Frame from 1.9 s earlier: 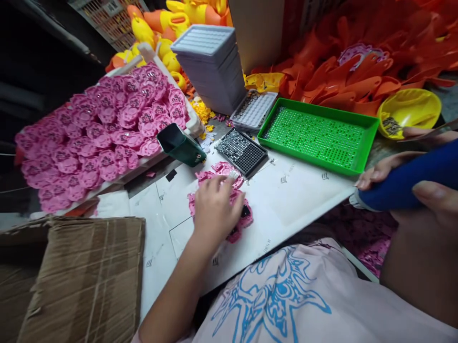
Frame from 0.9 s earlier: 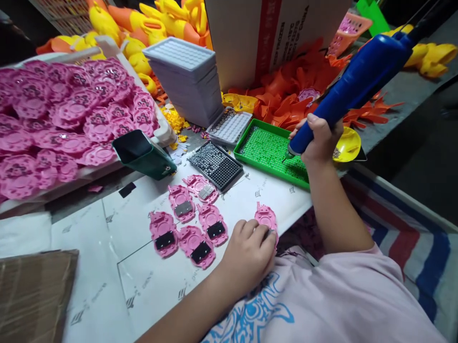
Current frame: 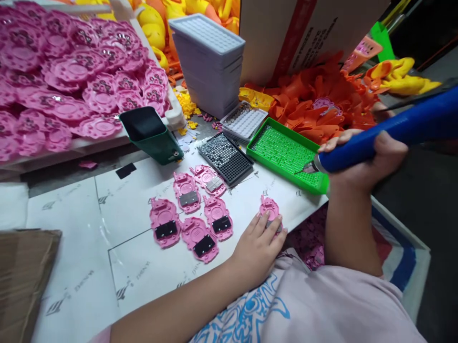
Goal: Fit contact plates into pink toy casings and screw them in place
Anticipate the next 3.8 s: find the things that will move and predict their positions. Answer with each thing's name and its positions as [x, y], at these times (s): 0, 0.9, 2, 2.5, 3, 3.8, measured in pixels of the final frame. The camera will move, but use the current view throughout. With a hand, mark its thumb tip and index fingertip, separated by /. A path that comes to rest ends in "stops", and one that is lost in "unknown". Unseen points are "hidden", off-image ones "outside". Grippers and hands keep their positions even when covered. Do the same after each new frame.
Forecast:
blue electric screwdriver: [386, 135] [332, 175] hidden [354, 119] [344, 135] [323, 170]
right hand: [383, 136]/[364, 129] [316, 186]/[302, 176] unknown

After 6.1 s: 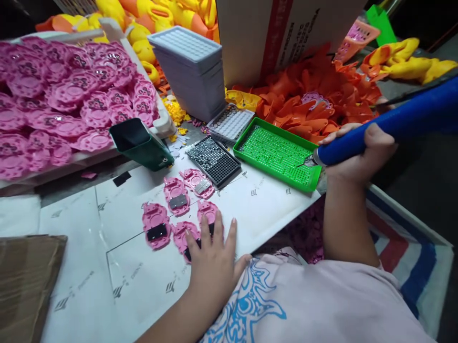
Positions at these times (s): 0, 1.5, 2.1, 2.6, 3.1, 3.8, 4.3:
blue electric screwdriver: [390, 127] [366, 118] [315, 150] [302, 159] [324, 133] [346, 107] [350, 114]
pink toy casing with black plate: [209, 218] [253, 208] stops
pink toy casing with black plate: [187, 240] [232, 205] stops
left hand: [244, 251]/[233, 221] [254, 232]/[259, 217] stops
right hand: [373, 128]/[366, 126] [357, 117]/[336, 128] [283, 172]/[276, 167] [265, 188]/[262, 175] unknown

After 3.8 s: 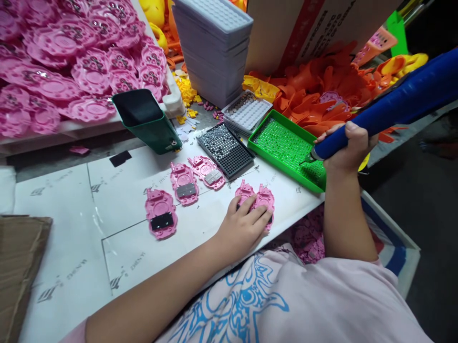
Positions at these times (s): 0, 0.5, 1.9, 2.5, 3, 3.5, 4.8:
blue electric screwdriver: [386, 109] [395, 117] [343, 149] [334, 154] [358, 157] [416, 116] [400, 140]
pink toy casing with black plate: [265, 205] [265, 205] [265, 205] [265, 205] [267, 204] [303, 227] hidden
pink toy casing with black plate: [245, 199] [244, 199] [245, 198] [245, 198] [241, 203] [241, 203] [267, 209]
left hand: [268, 229]/[271, 213] [268, 228]/[271, 213] [269, 229]/[273, 212] [269, 228]/[273, 212] [267, 227]/[275, 216] [285, 248]/[296, 233] [271, 236]/[274, 219]
right hand: [350, 126]/[349, 125] [398, 115]/[376, 119] [313, 166]/[302, 163] [297, 177]/[286, 168] [322, 177]/[309, 167] [369, 127]/[362, 133] [393, 140]/[374, 139]

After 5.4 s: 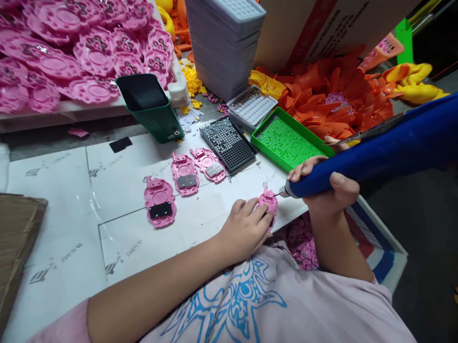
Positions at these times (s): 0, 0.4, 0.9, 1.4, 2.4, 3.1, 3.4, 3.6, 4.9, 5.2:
blue electric screwdriver: [376, 154] [374, 156] [368, 169] [413, 130] [405, 122] [403, 119] hidden hidden [362, 166] [353, 168]
right hand: [333, 173]/[316, 170] [332, 175]/[317, 170] [313, 190]/[305, 174] [391, 135]/[375, 139] [359, 134]/[355, 136] [358, 133]/[353, 135] unknown

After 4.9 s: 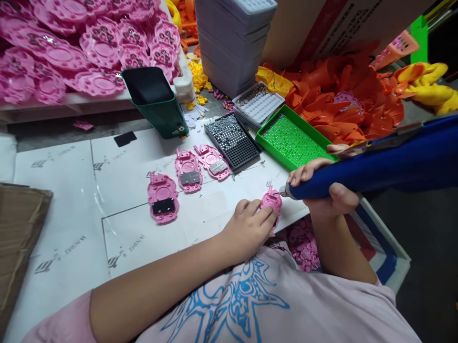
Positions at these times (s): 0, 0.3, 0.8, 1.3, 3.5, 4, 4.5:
blue electric screwdriver: [376, 168] [367, 169] [401, 183] [451, 146] [422, 121] [420, 140] [418, 165]
pink toy casing with gray plate: [188, 171] [188, 171] [188, 171] [188, 171] [252, 198] stops
pink toy casing with silver plate: [213, 162] [213, 162] [213, 162] [209, 157] [271, 208] stops
left hand: [273, 230]/[277, 213] [274, 229]/[277, 213] [270, 227]/[267, 205] [250, 190]/[238, 164] [273, 238]/[275, 214] stops
right hand: [332, 185]/[315, 171] [314, 191]/[304, 177] [389, 188]/[377, 178] [428, 145]/[418, 142] [376, 131]/[375, 135] unknown

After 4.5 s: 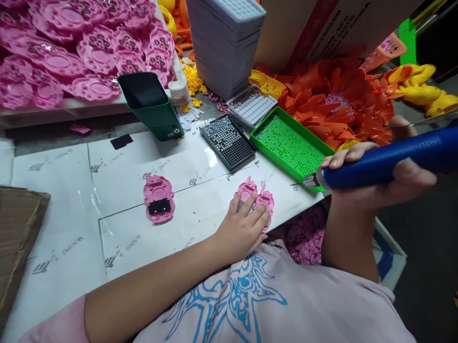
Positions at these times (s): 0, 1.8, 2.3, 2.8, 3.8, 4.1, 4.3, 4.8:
blue electric screwdriver: [392, 162] hidden hidden [407, 130] [354, 167] [350, 167] [369, 161] [423, 143]
pink toy casing with silver plate: [264, 206] [264, 207] [265, 206] [264, 206] [264, 206] [264, 206] [263, 205] [282, 215]
left hand: [266, 236]/[269, 213] [265, 233]/[269, 214] [265, 232]/[269, 214] [265, 233]/[269, 214] [266, 232]/[272, 213] [265, 231]/[271, 214] [264, 229]/[270, 213] [273, 245]/[282, 235]

